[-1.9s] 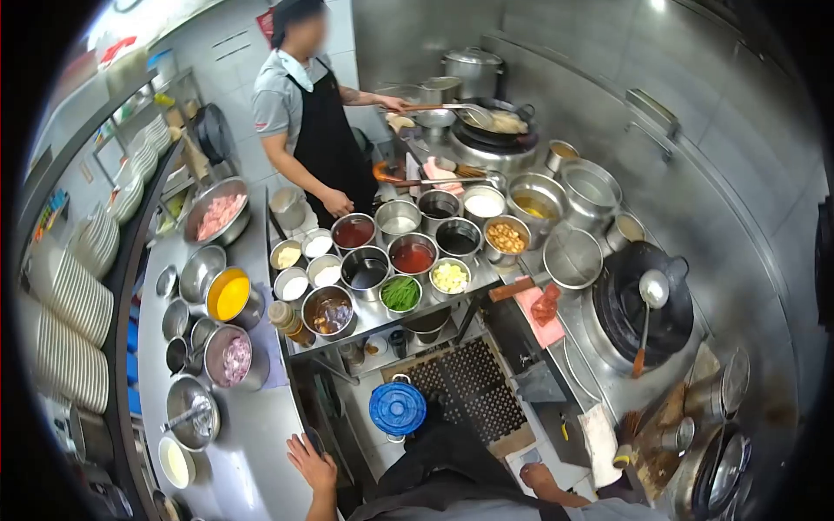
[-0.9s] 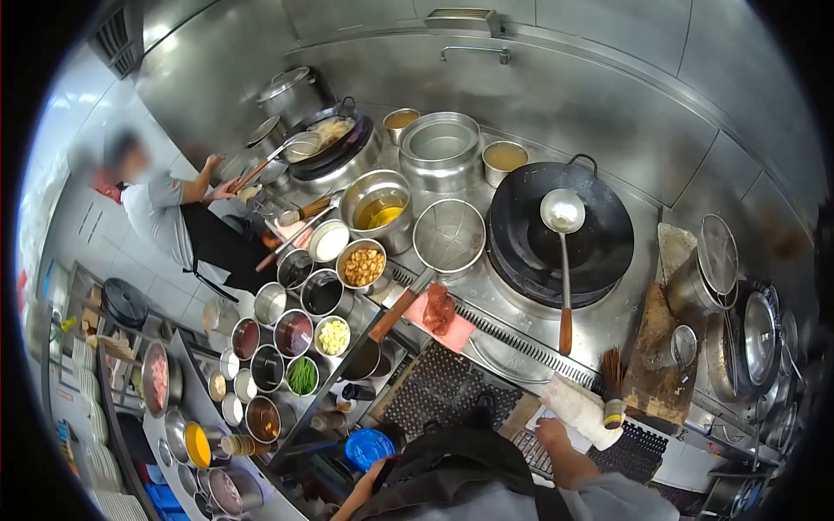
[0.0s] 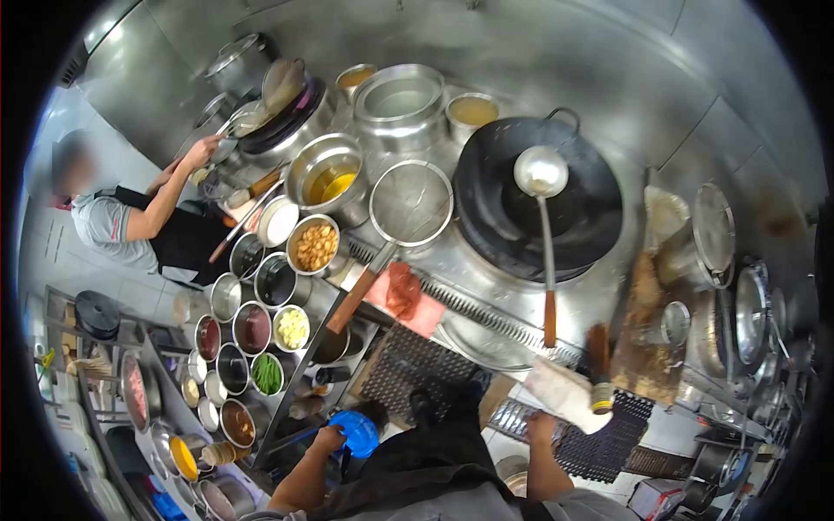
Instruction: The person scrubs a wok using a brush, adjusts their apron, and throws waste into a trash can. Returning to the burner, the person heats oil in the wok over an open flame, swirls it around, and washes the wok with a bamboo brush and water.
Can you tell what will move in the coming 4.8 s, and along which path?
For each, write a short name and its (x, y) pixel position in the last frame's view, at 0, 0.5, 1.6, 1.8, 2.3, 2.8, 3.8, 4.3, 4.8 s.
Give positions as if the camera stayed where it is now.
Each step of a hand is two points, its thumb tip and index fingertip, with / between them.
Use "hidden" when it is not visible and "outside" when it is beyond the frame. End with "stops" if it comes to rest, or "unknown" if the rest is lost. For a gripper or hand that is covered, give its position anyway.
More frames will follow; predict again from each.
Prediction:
steel ladle with wooden handle: (547, 241) (546, 237) (415, 112) (446, 112) (616, 196) (622, 337) (618, 335) stops
dark red cloth: (403, 290) (401, 288) (418, 299) (397, 294) (437, 266) (488, 260) (469, 241) stops
bamboo wok brush with yellow band: (599, 367) (599, 367) (599, 367) (599, 367) (599, 367) (599, 367) (565, 202) (573, 211) (511, 211)
left hand: (344, 436)/(342, 429) (392, 291)/(384, 271) (406, 302)/(400, 285) (385, 280)/(390, 280) (445, 255)/(443, 248) (516, 254)/(521, 256) (479, 232)/(486, 224) (476, 238)/(483, 238) (478, 235)/(487, 237)
right hand: (529, 416)/(532, 420) (563, 310)/(545, 315) (415, 127)/(416, 128) (450, 128)/(449, 129) (628, 280)/(637, 258) (612, 420)/(625, 398) (581, 210)/(584, 197) (588, 208)/(588, 202) (541, 219)/(539, 206)

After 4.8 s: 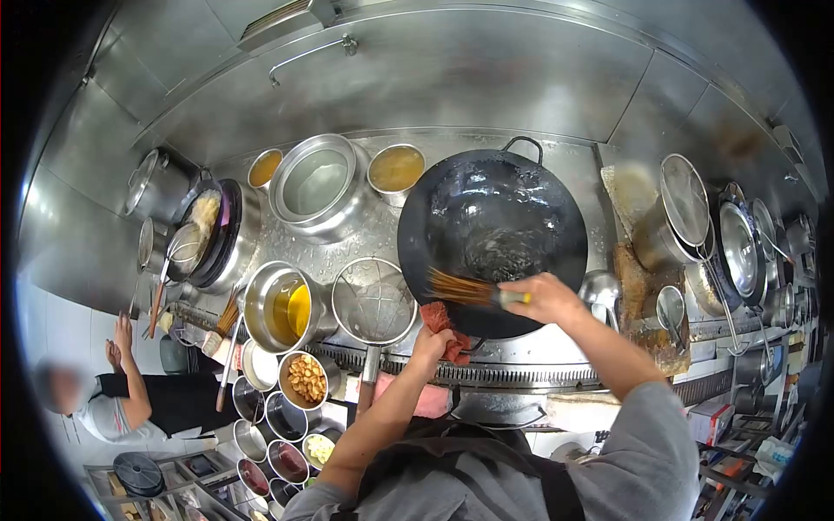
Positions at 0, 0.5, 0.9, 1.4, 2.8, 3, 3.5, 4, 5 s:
black wok: (493, 242) (495, 243) (496, 258) (500, 270) (496, 239) (496, 241) (498, 254) stops
dark red cloth: (446, 331) (446, 334) (441, 359) (425, 364) (470, 335) (470, 338) (424, 396) stops
bamboo wok brush with yellow band: (476, 292) (458, 269) (614, 252) (553, 389) (492, 248) (513, 277) (489, 310) (592, 356) (597, 370)
left hand: (452, 335)/(462, 333) (453, 335)/(459, 328) (447, 359)/(438, 329) (423, 364)/(426, 359) (479, 338)/(469, 322) (470, 336)/(464, 325) (431, 395)/(410, 386) (493, 439)/(506, 415) (474, 490)/(486, 483)
right hand: (510, 306)/(504, 287) (487, 291)/(484, 274) (638, 293)/(635, 284) (573, 430)/(577, 405) (502, 270)/(506, 248) (543, 295)/(533, 275) (527, 325)/(519, 308) (598, 397)/(610, 375) outside/(508, 520)

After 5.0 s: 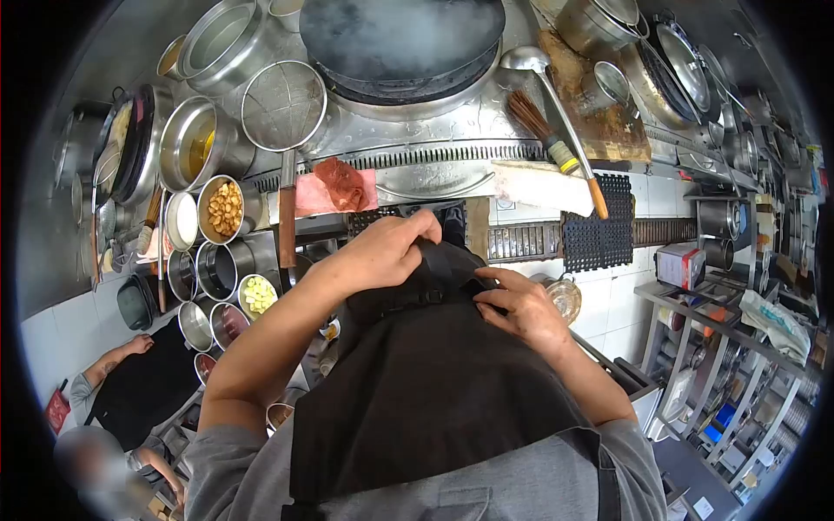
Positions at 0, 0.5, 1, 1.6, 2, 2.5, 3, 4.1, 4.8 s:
left hand: (418, 247)/(430, 230) (383, 272)/(388, 263) (454, 225)/(460, 213) (499, 300)/(504, 285) (507, 299)/(487, 279) (474, 265)/(477, 242) (453, 274)/(456, 250) (364, 245)/(366, 246) (473, 276)/(468, 271)
right hand: (485, 310)/(482, 298) (479, 312)/(478, 302) (501, 316)/(499, 301) (506, 298)/(513, 261) (504, 296)/(510, 260) (495, 296)/(500, 269) (484, 287)/(488, 271) (493, 269)/(493, 258) (507, 258)/(504, 251)

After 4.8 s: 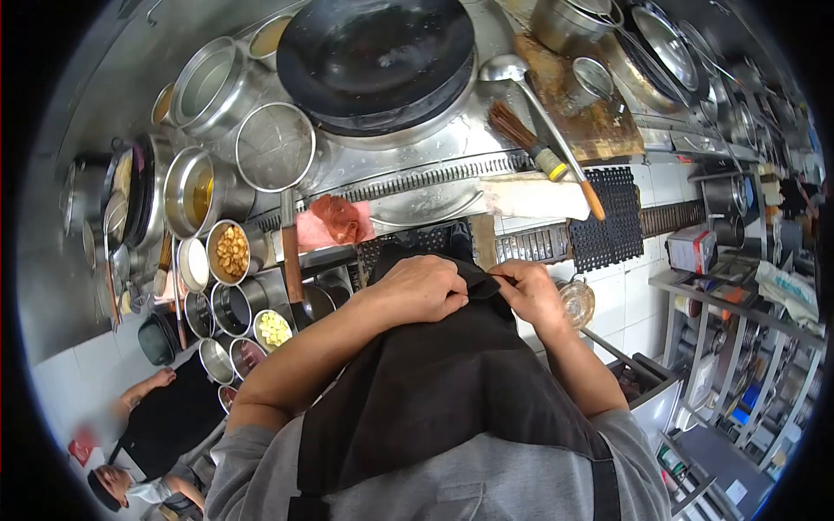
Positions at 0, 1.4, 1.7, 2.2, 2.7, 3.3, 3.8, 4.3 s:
black wok: (374, 55) (372, 41) (372, 41) (391, 89) (384, 37) (376, 32) (393, 47) (428, 29)
left hand: (461, 301)/(457, 296) (402, 122)/(388, 127) (400, 120)/(388, 124) (417, 170)/(390, 180) (430, 119)/(418, 125) (414, 112)/(398, 120) (439, 116)/(421, 123) (477, 109)/(460, 121)
right hand: (496, 279)/(492, 272) (531, 317)/(534, 315) (518, 327)/(520, 325) (520, 338)/(523, 338) (547, 278)/(551, 276) (582, 296)/(583, 300) (592, 249)/(592, 248) (592, 250)/(594, 252)

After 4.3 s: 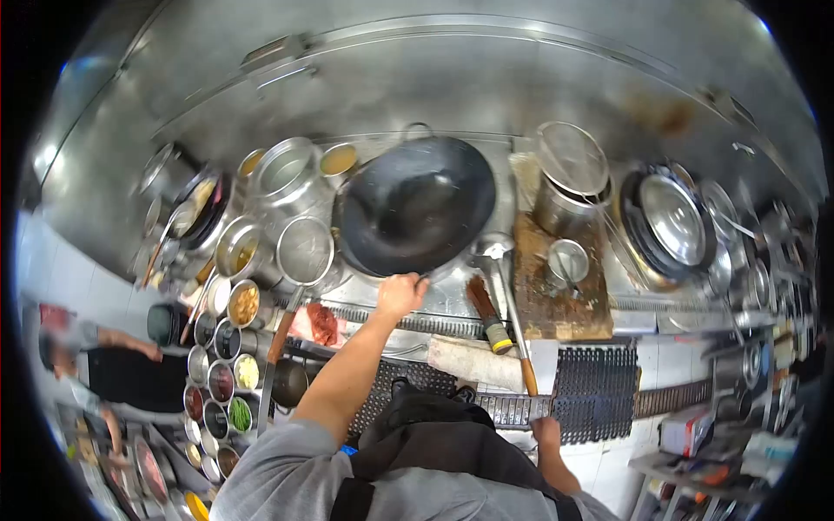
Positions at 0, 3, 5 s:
left hand: (425, 281)/(412, 286) (401, 281)/(399, 260) unknown
right hand: (532, 422)/(536, 424) outside unknown

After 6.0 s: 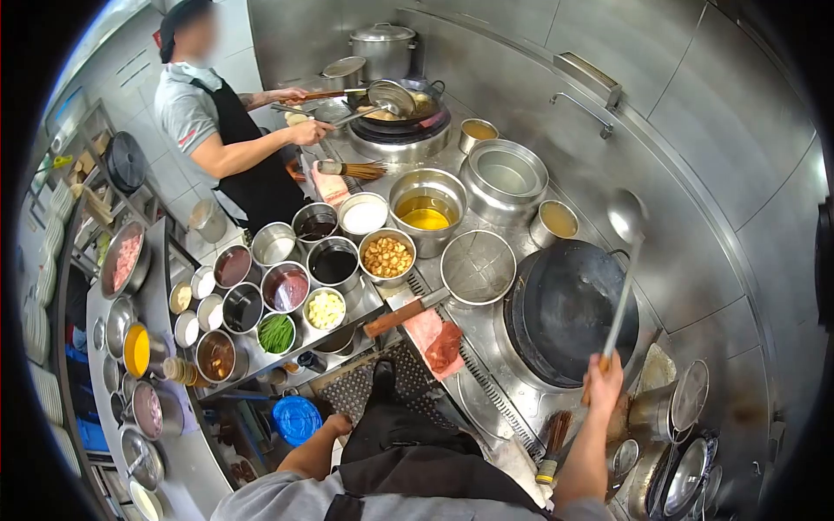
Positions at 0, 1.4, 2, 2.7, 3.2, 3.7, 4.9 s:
steel ladle with wooden handle: (624, 293) (597, 326) (582, 227) (539, 213) (606, 324) (607, 276) (619, 297)
left hand: (348, 428)/(345, 428) (342, 414)/(343, 412) (326, 401)/(326, 399) (313, 397)/(315, 398) (356, 385)/(358, 386) (341, 408)/(341, 408) (469, 362)/(470, 359)
right hand: (593, 362)/(600, 352) (609, 363)/(604, 359) (579, 264)/(587, 253) (546, 217)/(545, 220) (618, 361)/(614, 357) (607, 328)/(615, 317) (621, 341)/(622, 332)

